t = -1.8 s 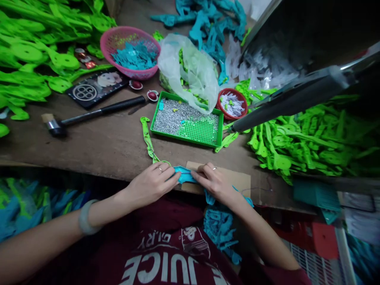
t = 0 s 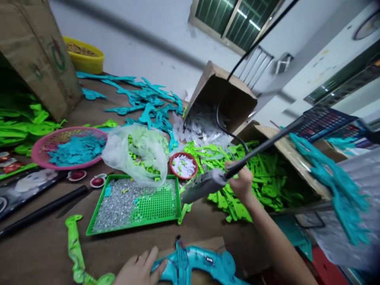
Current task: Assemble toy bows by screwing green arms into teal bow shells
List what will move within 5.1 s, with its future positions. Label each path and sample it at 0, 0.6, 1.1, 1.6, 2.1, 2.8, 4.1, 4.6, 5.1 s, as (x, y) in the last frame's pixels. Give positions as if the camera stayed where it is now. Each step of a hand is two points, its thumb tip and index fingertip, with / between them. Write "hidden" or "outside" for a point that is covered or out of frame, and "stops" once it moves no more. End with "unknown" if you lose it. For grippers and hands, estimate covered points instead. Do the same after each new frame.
translucent white curved plastic insert: hidden hidden outside outside (64, 283) outside outside stops
left hand: (141, 273)/(164, 263) (154, 284)/(168, 261) outside outside outside (67, 270)/outside unknown

